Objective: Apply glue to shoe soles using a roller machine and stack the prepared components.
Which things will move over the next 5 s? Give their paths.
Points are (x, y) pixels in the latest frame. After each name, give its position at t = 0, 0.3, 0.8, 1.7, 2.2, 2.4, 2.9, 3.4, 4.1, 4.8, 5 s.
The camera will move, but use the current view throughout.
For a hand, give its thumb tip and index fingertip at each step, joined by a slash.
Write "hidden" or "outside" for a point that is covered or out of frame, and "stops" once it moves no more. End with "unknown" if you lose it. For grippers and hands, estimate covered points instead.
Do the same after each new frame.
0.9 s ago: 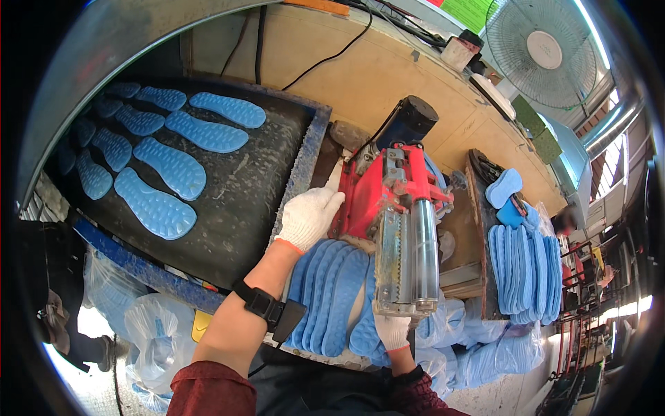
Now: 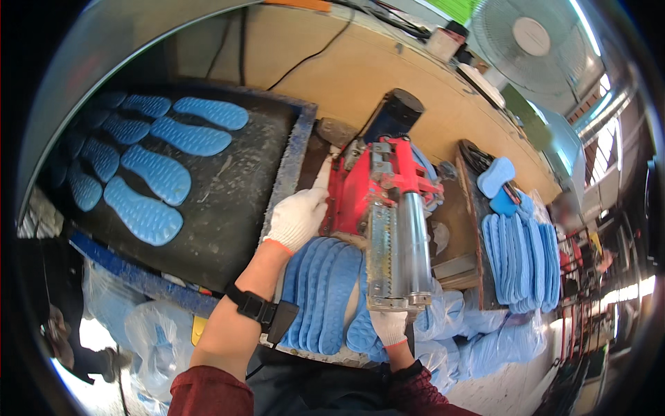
left hand: (323, 205)/(324, 188) (322, 206)/(312, 207) (319, 200)/(317, 194) (322, 204)/(314, 205) (324, 195)/(321, 172) (318, 196)/(324, 175) unknown

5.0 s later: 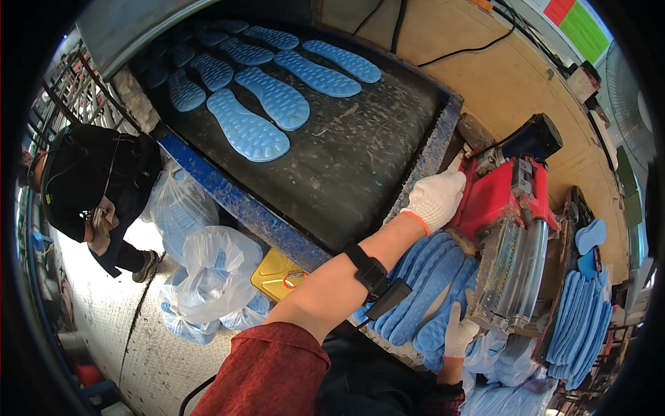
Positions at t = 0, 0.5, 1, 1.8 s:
left hand: (463, 192)/(460, 181) (455, 186)/(460, 168) (458, 186)/(460, 173) (444, 184)/(451, 165)

